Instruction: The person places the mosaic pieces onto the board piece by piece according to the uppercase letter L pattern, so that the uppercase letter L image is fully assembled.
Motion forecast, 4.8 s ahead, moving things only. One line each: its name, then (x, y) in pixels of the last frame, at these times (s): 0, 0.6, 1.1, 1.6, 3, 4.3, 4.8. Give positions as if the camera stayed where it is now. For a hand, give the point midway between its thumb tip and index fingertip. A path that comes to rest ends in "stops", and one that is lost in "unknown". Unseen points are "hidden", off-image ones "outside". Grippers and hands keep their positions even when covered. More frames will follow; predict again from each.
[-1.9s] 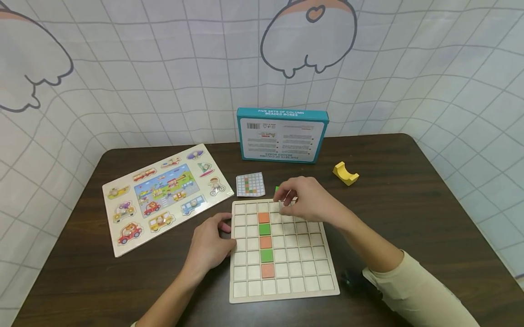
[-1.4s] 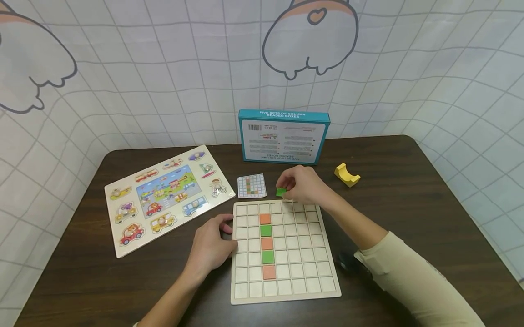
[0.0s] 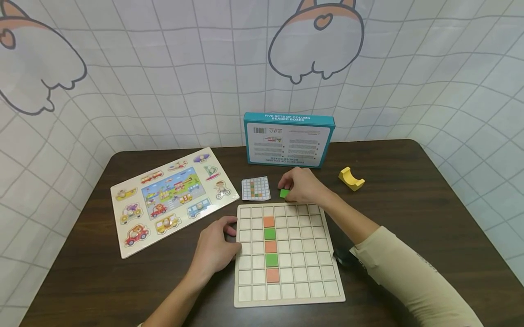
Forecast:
green square mosaic tile: (284, 193) (284, 189) (284, 191) (284, 195) (287, 215) (289, 244) (289, 254)
right hand: (282, 193) (282, 189) (282, 190) (282, 195) (285, 215) (286, 242) (287, 252)

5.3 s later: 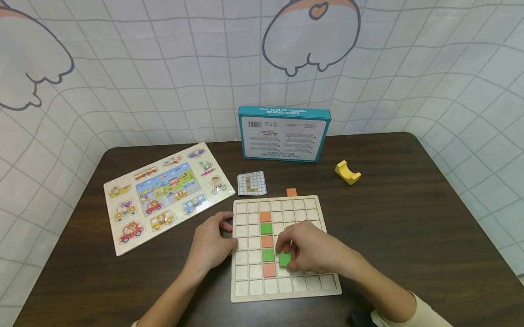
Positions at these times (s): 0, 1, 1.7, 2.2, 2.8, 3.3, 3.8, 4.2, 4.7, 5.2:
green square mosaic tile: (285, 260) (283, 269) stops
right hand: (283, 257) (284, 265) (284, 265) (284, 264) (289, 246) (294, 221) (296, 196) (293, 191) (291, 189) (288, 189)

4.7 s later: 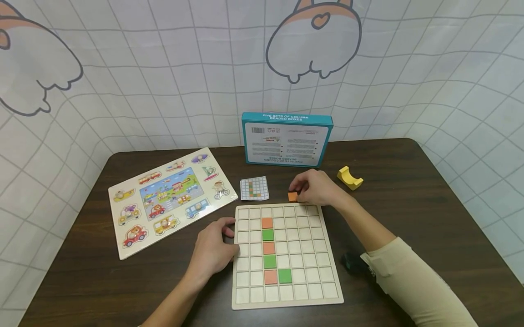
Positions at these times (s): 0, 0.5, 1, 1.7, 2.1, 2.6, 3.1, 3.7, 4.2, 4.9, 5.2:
orange square mosaic tile: (292, 196) (292, 194) (292, 194) (291, 192) (292, 193) (294, 198) (295, 207) (297, 218) (299, 229) (301, 247) (301, 251)
right hand: (293, 193) (290, 193) (289, 194) (290, 192) (290, 191) (292, 197) (293, 206) (294, 218) (296, 228) (299, 244) (299, 249)

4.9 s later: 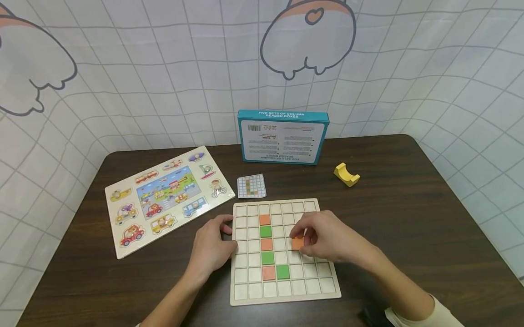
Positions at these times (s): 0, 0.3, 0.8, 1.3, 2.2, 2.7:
orange square mosaic tile: (298, 243) (298, 248) (296, 258) (297, 264) (297, 270) (296, 271)
right hand: (296, 241) (296, 246) (294, 254) (296, 262) (297, 267) (297, 266)

